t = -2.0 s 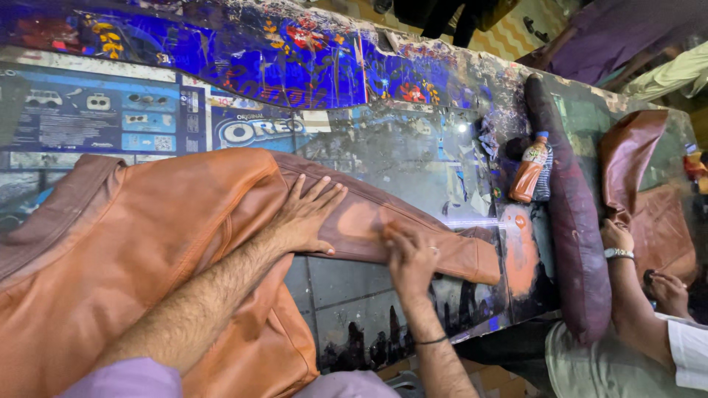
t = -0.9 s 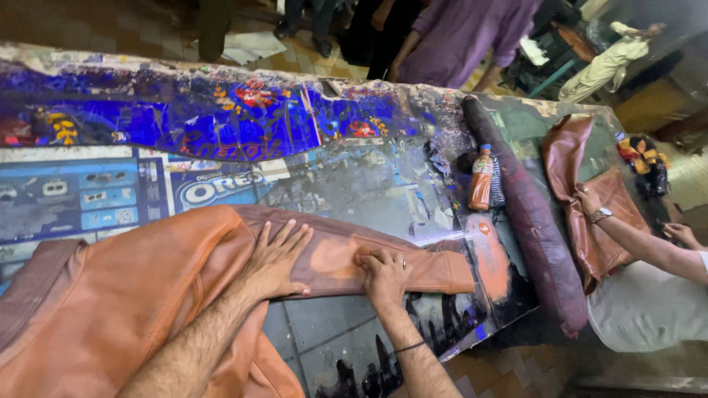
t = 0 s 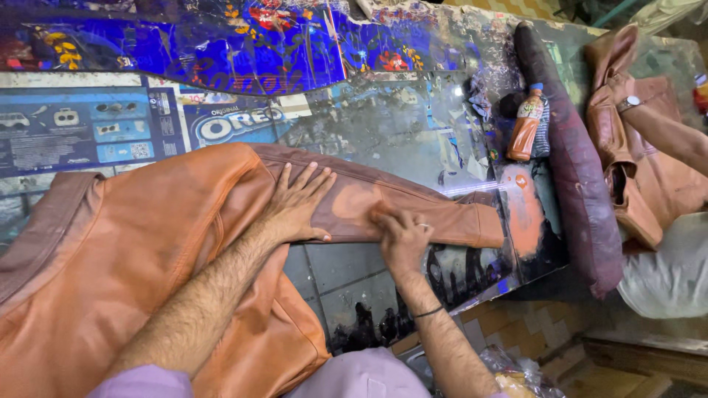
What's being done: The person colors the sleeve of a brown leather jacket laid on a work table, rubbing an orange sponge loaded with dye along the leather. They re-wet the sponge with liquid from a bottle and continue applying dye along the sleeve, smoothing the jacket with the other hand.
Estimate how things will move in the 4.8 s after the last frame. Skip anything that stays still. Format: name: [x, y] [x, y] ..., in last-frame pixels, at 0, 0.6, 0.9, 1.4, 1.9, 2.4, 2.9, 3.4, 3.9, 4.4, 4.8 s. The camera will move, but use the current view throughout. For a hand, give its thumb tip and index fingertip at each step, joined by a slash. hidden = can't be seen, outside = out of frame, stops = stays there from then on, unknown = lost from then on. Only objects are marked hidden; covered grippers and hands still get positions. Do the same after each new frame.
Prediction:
orange sponge: [379, 211] [326, 217] [360, 229] [342, 223] [383, 228] [353, 223] [328, 221] [338, 226] [423, 233] [391, 232] [387, 232]
left hand: [328, 240]/[332, 174] [321, 247]/[333, 173] stops
right hand: [385, 229]/[375, 224] [347, 221]/[333, 215] [378, 241]/[362, 235] [354, 240]/[343, 226] [388, 247]/[377, 234] [369, 235]/[356, 224] [355, 234]/[338, 230] [362, 243]/[346, 235] [432, 248]/[419, 242] [404, 252]/[389, 235] [399, 251]/[386, 236]

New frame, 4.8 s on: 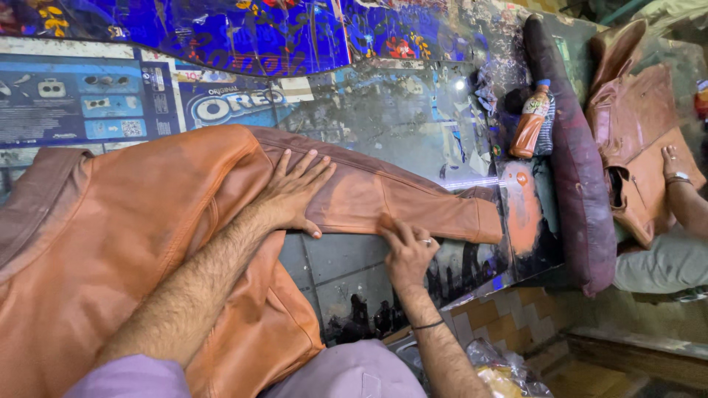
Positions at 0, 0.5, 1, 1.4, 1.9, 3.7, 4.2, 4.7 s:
orange sponge: [385, 223] [393, 225] [361, 208] [349, 186] [382, 214] [517, 211] [526, 218] [455, 264]
left hand: [316, 240]/[332, 165] [313, 242]/[329, 166] [315, 240]/[329, 164] [316, 239]/[331, 162] [315, 240]/[329, 164] [295, 177]/[291, 139] unknown
right hand: [396, 243]/[383, 227] [404, 243]/[391, 231] [367, 222]/[353, 213] [356, 203]/[342, 196] [387, 228]/[375, 218] [513, 216]/[513, 211] [522, 222]/[526, 214] [474, 262]/[468, 248]

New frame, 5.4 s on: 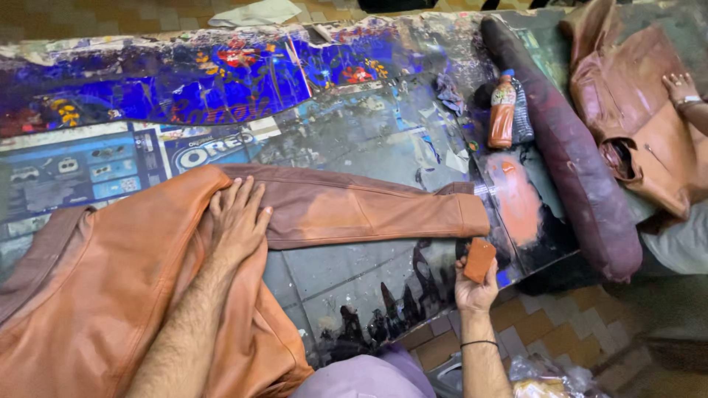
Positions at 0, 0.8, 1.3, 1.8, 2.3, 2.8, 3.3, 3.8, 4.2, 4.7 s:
orange sponge: [479, 260] [311, 196] [319, 198] [332, 198] [368, 199] [370, 199] [340, 197] [297, 194] [315, 195] [254, 193]
brown leather jacket: [160, 271] [160, 271] [160, 271] [160, 271] [160, 271] [160, 271] [169, 256] [167, 263] [163, 261] [172, 268]
left hand: [271, 207]/[263, 181] [293, 220]/[279, 164] [297, 229]/[282, 169] [296, 232]/[284, 171] [298, 231]/[284, 172] [297, 231]/[285, 171] [272, 204]/[263, 166] [271, 206]/[258, 165] [246, 196]/[243, 171] [235, 192]/[239, 177]
right hand: [501, 256]/[489, 238] [318, 204]/[321, 192] [322, 203]/[322, 196] [333, 204]/[335, 197] [362, 200]/[366, 197] [366, 201]/[368, 197] [337, 200]/[341, 193] [296, 196]/[299, 191] [310, 198]/[316, 192] [261, 194]/[264, 187]

